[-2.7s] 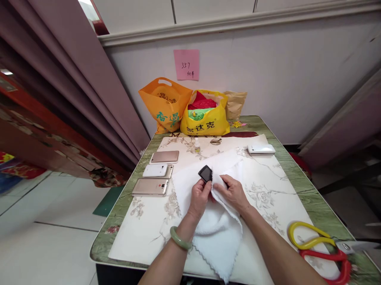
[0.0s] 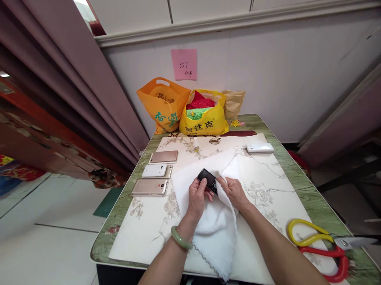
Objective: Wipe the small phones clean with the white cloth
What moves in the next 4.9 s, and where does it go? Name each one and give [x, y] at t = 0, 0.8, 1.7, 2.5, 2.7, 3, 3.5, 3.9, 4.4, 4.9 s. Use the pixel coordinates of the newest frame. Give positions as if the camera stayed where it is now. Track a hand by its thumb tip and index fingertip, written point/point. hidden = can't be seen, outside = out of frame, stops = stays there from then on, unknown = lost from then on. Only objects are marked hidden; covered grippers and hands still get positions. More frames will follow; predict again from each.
small black keypad phone: [208, 180] [207, 180] [208, 177] [219, 192] [216, 185] [209, 173] [206, 177] [210, 179] [216, 184] [221, 186]
left hand: [206, 179]/[208, 182] [206, 179]/[207, 181] [206, 179]/[207, 183] [223, 193]/[219, 195] [213, 182]/[210, 185] [202, 176]/[199, 174] [209, 178]/[212, 183] [212, 181]/[212, 185] [214, 182]/[216, 187] [227, 195]/[223, 193]
right hand: [218, 179]/[224, 191] [217, 180]/[224, 191] [216, 181]/[220, 191] [226, 174]/[228, 184] [227, 173]/[229, 183] [222, 176]/[226, 185] [221, 177]/[225, 186] [217, 180]/[221, 189] [222, 177]/[225, 186] [233, 170]/[231, 179]

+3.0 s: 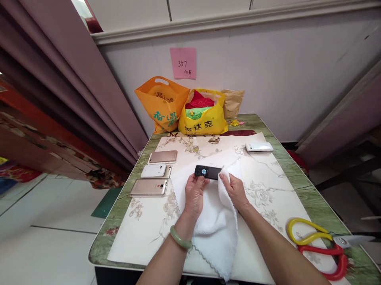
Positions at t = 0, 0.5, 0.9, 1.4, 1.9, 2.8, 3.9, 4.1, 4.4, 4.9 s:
small black keypad phone: [208, 173] [206, 177] [210, 179] [216, 184] [221, 185] [209, 183] [217, 194] [215, 189] [217, 178] [210, 180]
left hand: [202, 176]/[198, 174] [209, 179]/[211, 183] [212, 181]/[211, 185] [214, 182]/[215, 187] [227, 195]/[223, 193] [212, 181]/[211, 184] [220, 189]/[216, 195] [214, 182]/[213, 188] [220, 186]/[215, 188] [212, 180]/[210, 181]
right hand: [222, 175]/[225, 185] [221, 177]/[224, 186] [217, 180]/[221, 189] [221, 177]/[224, 186] [232, 170]/[231, 179] [223, 175]/[224, 185] [223, 175]/[224, 183] [220, 177]/[223, 184] [228, 171]/[227, 178] [225, 174]/[224, 178]

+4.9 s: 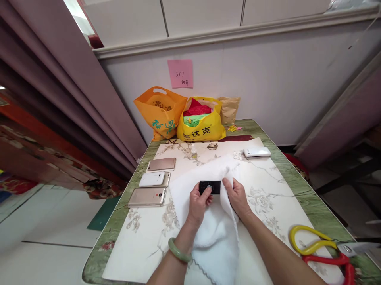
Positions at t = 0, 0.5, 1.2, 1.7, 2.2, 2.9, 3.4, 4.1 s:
small black keypad phone: [210, 188] [208, 188] [217, 200] [207, 184] [208, 187] [215, 198] [219, 191] [207, 187]
left hand: [211, 187]/[209, 189] [206, 184]/[206, 187] [218, 193]/[215, 202] [203, 184]/[203, 187] [209, 188]/[206, 189] [213, 189]/[213, 195] [224, 200]/[219, 201] [207, 185]/[205, 188]
right hand: [224, 181]/[223, 185] [213, 190]/[218, 198] [223, 181]/[226, 190] [219, 184]/[220, 189] [224, 181]/[229, 196] [218, 186]/[224, 197] [232, 176]/[230, 186] [221, 184]/[224, 194]

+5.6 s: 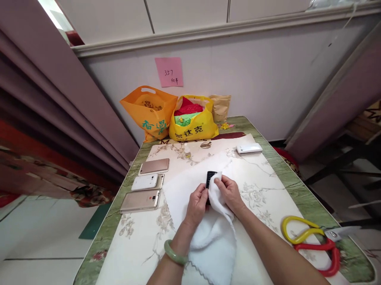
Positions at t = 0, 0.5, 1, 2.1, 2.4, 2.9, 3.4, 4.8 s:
small black keypad phone: [211, 185] [207, 183] [212, 185] [198, 182] [201, 184] [198, 182] [200, 184] [214, 185]
left hand: [209, 190]/[211, 194] [206, 188]/[209, 188] [209, 189]/[212, 185] [201, 184]/[203, 186] [205, 188]/[208, 193] [197, 184]/[199, 180] [200, 186]/[202, 184] [215, 199]/[215, 197]
right hand: [215, 180]/[216, 186] [211, 184]/[215, 188] [216, 180]/[215, 185] [210, 184]/[211, 187] [215, 181]/[214, 184] [207, 191]/[213, 196] [209, 189]/[213, 195] [216, 179]/[220, 185]

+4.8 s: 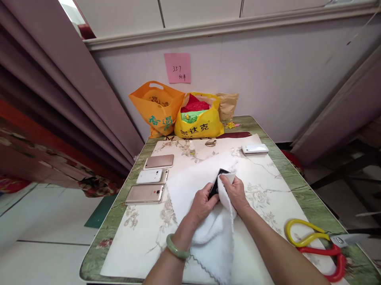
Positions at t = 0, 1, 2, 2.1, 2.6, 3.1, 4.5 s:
small black keypad phone: [218, 183] [214, 179] [223, 190] [221, 189] [214, 178] [208, 187] [218, 201]
left hand: [219, 197]/[219, 195] [217, 192]/[213, 193] [226, 204]/[222, 201] [225, 203]/[223, 201] [218, 191]/[212, 189] [207, 181]/[206, 189] [224, 199]/[220, 205]
right hand: [221, 176]/[224, 183] [213, 184]/[217, 186] [235, 169]/[233, 181] [234, 170]/[232, 182] [216, 180]/[219, 187] [217, 182]/[222, 193] [224, 175]/[228, 185]

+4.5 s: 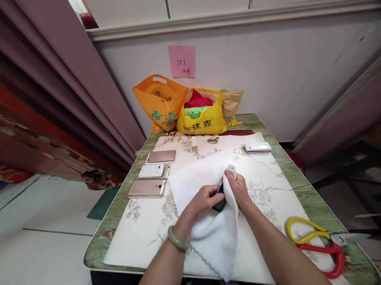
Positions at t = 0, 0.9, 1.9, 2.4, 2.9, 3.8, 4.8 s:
small black keypad phone: [220, 197] [214, 181] [208, 184] [213, 185] [221, 189] [214, 191] [187, 177]
left hand: [225, 195]/[221, 201] [214, 183]/[214, 190] [220, 188]/[217, 182] [205, 180]/[208, 181] [223, 192]/[222, 190] [217, 190]/[217, 191] [187, 180]/[185, 177]
right hand: [227, 171]/[229, 182] [219, 177]/[221, 189] [224, 174]/[224, 179] [228, 172]/[228, 182] [238, 171]/[230, 170] [220, 174]/[220, 170] [212, 199]/[211, 193]

